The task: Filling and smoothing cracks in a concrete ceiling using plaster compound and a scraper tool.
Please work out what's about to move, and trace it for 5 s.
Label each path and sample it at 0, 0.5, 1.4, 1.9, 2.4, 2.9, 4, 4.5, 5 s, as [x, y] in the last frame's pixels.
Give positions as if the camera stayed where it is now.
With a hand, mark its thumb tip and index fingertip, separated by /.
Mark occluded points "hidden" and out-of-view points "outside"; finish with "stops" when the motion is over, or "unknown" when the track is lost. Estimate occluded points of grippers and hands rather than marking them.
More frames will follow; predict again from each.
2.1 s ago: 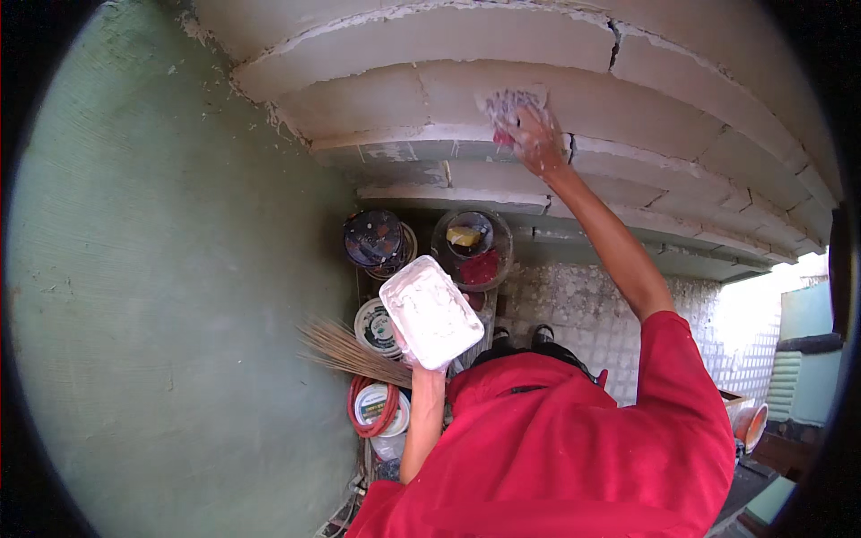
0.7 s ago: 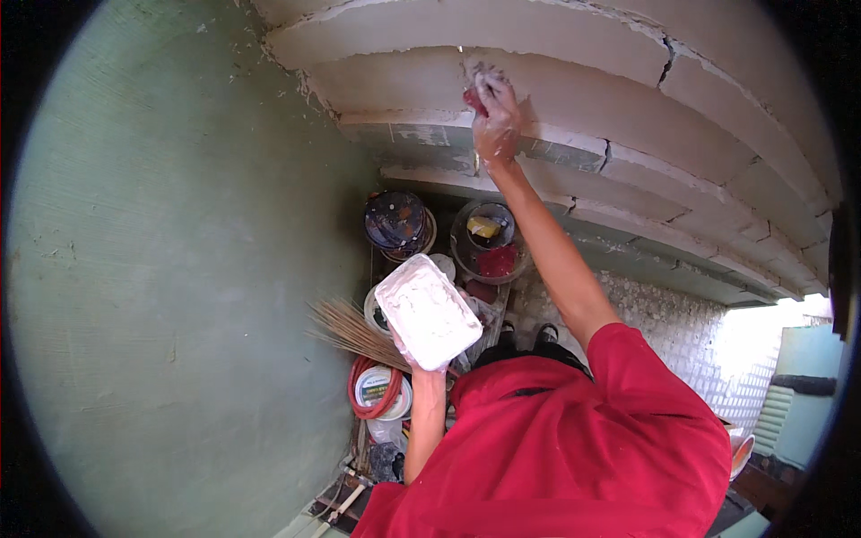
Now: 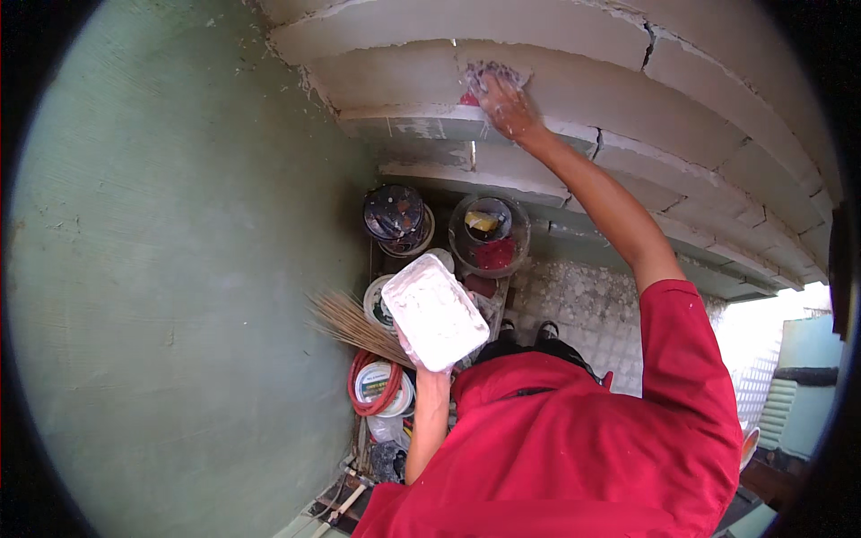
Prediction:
red-handled plaster scraper: [490, 82] [489, 79] [497, 112] [525, 89] [523, 85] [472, 73] [494, 67] [502, 111] [504, 118]
right hand: [487, 98]/[477, 83] [483, 97]/[474, 80] [496, 129]/[479, 118] [512, 90]/[525, 78] [511, 92]/[518, 83] [470, 88]/[471, 72] [499, 94]/[469, 78] [504, 131]/[484, 118] [510, 145]/[484, 131]

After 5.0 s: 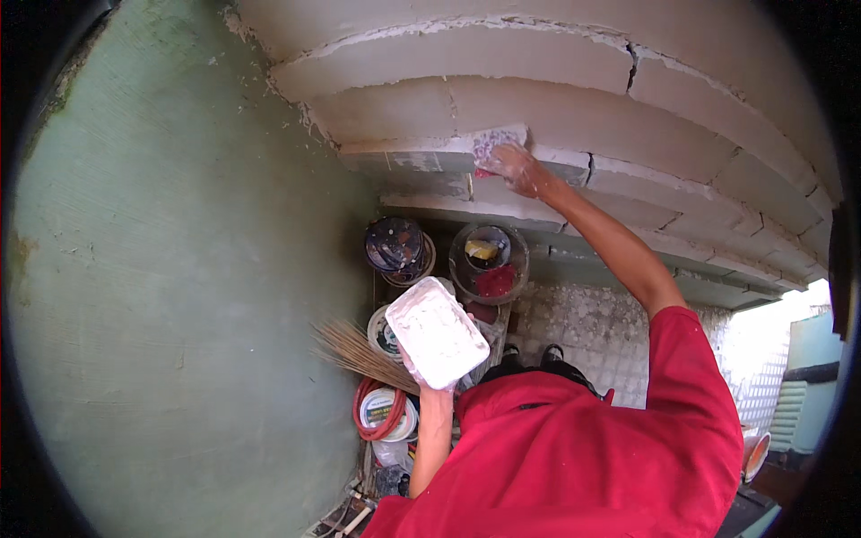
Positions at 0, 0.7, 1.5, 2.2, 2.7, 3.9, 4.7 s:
white rectangular plaster tub: [437, 334] [437, 333] [424, 340] [430, 317] [423, 330] [417, 333] [440, 302]
red-handled plaster scraper: [496, 148] [494, 148] [455, 119] [453, 136] [425, 103] [435, 123] [435, 155]
left hand: [396, 333]/[428, 301] [398, 333]/[428, 300] [388, 344]/[417, 311] [391, 320]/[421, 285] [386, 331]/[416, 300] [379, 338]/[410, 305] [398, 314]/[422, 279]
right hand: [503, 173]/[476, 162] [502, 175]/[475, 161] [450, 135]/[447, 117] [459, 147]/[462, 126] [423, 120]/[415, 109] [442, 142]/[433, 134] [439, 153]/[441, 155]

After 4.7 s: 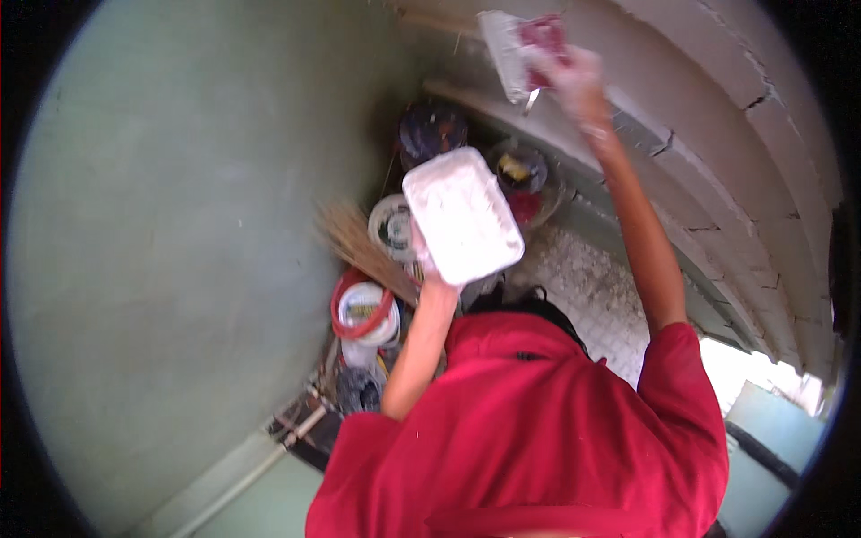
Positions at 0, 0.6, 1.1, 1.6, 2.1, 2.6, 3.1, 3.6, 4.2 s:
white rectangular plaster tub: [463, 217] [545, 215] [590, 226] [584, 227] [577, 227] [555, 221] [556, 217] [556, 206] [513, 174]
red-handled plaster scraper: [521, 54] [588, 216] [613, 230] [612, 239] [591, 229] [565, 224] [567, 220] [579, 208] [584, 129]
left hand: [411, 215]/[449, 184] [496, 193]/[542, 178] [554, 202]/[589, 193] unknown
right hand: [528, 54]/[526, 57] [598, 216]/[591, 211] [621, 234]/[616, 218] [617, 248]/[613, 238] [590, 238]/[584, 223] [568, 226]/[560, 208] [570, 226]/[561, 205] [588, 210]/[578, 192] [586, 150]/[582, 120]

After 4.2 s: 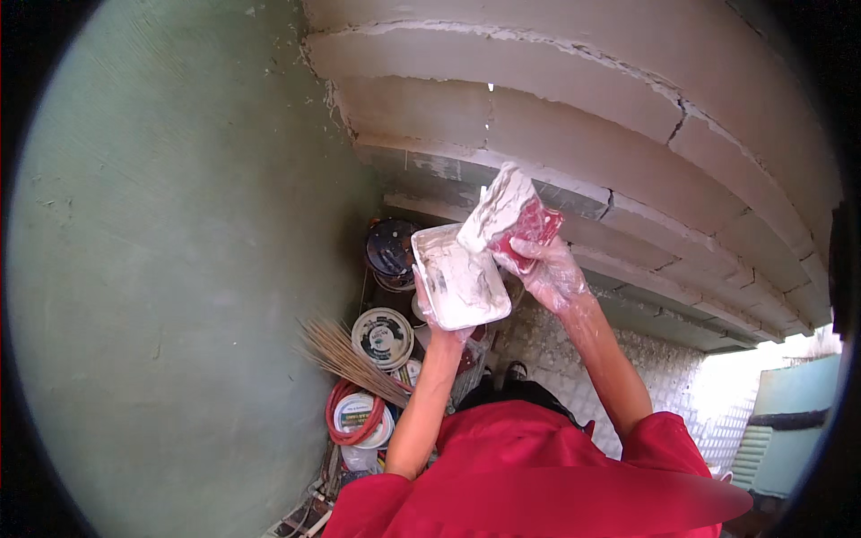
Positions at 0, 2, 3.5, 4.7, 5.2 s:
white rectangular plaster tub: [460, 276] [434, 313] [413, 338] [411, 345] [427, 345]
red-handled plaster scraper: [513, 219] [478, 119] [423, 121] [388, 98] [405, 94]
left hand: [416, 271]/[449, 246] [400, 305]/[429, 282] [385, 336]/[406, 311] [388, 345]/[405, 318] [428, 346]/[431, 319]
right hand: [516, 241]/[510, 209] [482, 142]/[478, 122] [424, 138]/[407, 122] [386, 118]/[376, 100] [398, 117]/[391, 104]

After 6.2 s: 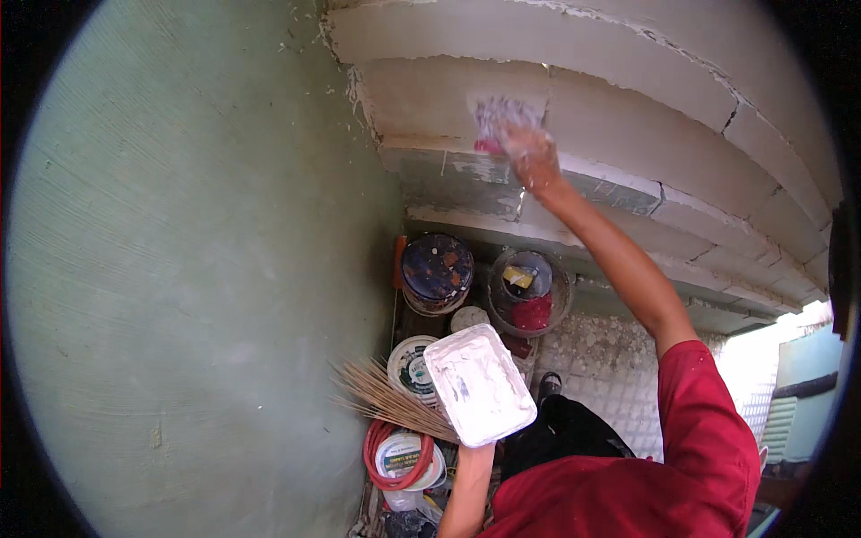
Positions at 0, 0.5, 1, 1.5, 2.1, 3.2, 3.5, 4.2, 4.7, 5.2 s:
white rectangular plaster tub: [480, 385] [483, 381] [477, 379] [466, 380] [462, 386] [467, 383] [465, 384] [467, 383] [465, 383] [463, 389]
red-handled plaster scraper: [506, 121] [484, 139] [522, 152] [494, 154] [480, 122] [458, 120] [440, 138] [436, 120] [543, 134] [457, 113]
left hand: [516, 388]/[492, 354] [455, 381]/[479, 350] [453, 380]/[478, 348] [450, 373]/[468, 345] [449, 382]/[458, 359] [453, 375]/[459, 352] [451, 378]/[455, 355] [454, 376]/[453, 354] [457, 373]/[455, 351] [457, 385]/[450, 363]
right hand: [504, 138]/[487, 118] [489, 147]/[469, 127] [537, 136]/[531, 136] [491, 146]/[494, 147] [479, 116]/[478, 117] [440, 110]/[441, 109] [426, 128]/[427, 124] [429, 111]/[427, 109] [535, 150]/[537, 153] [449, 136]/[450, 121]

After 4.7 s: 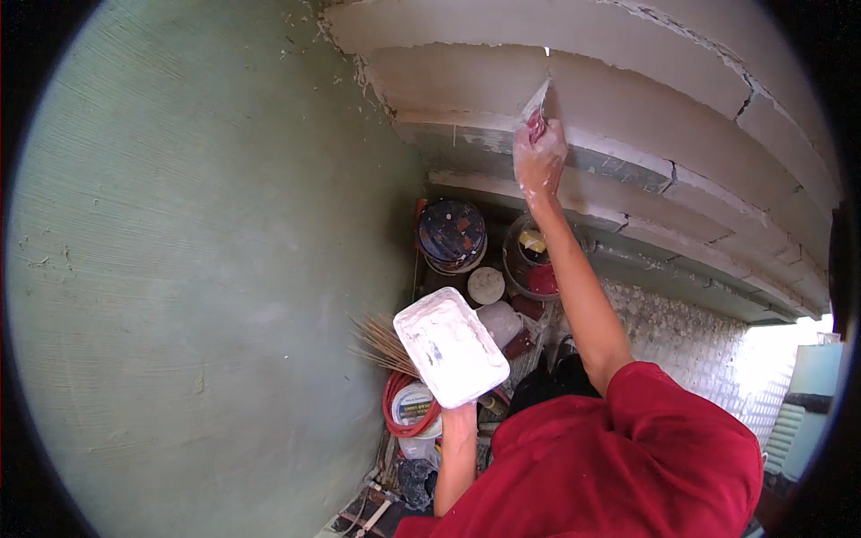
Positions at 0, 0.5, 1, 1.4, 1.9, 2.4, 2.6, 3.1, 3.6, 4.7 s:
red-handled plaster scraper: [537, 110] [456, 87] [539, 82] [449, 65] [453, 114] [433, 90] [425, 63] [434, 89] [454, 97] [424, 79]
left hand: [442, 338]/[446, 316] [442, 348]/[442, 326] [448, 342]/[447, 318] [451, 345]/[445, 321] [453, 340]/[443, 315] [457, 347]/[441, 322] [460, 349]/[442, 325] unknown
right hand: [528, 128]/[532, 129] [448, 112]/[450, 96] [522, 102]/[530, 100] [435, 86]/[444, 72] [441, 112]/[441, 111] [410, 70]/[416, 68] [409, 60]/[418, 55] [417, 75]/[428, 71] [428, 88]/[439, 84] [411, 108]/[415, 98]

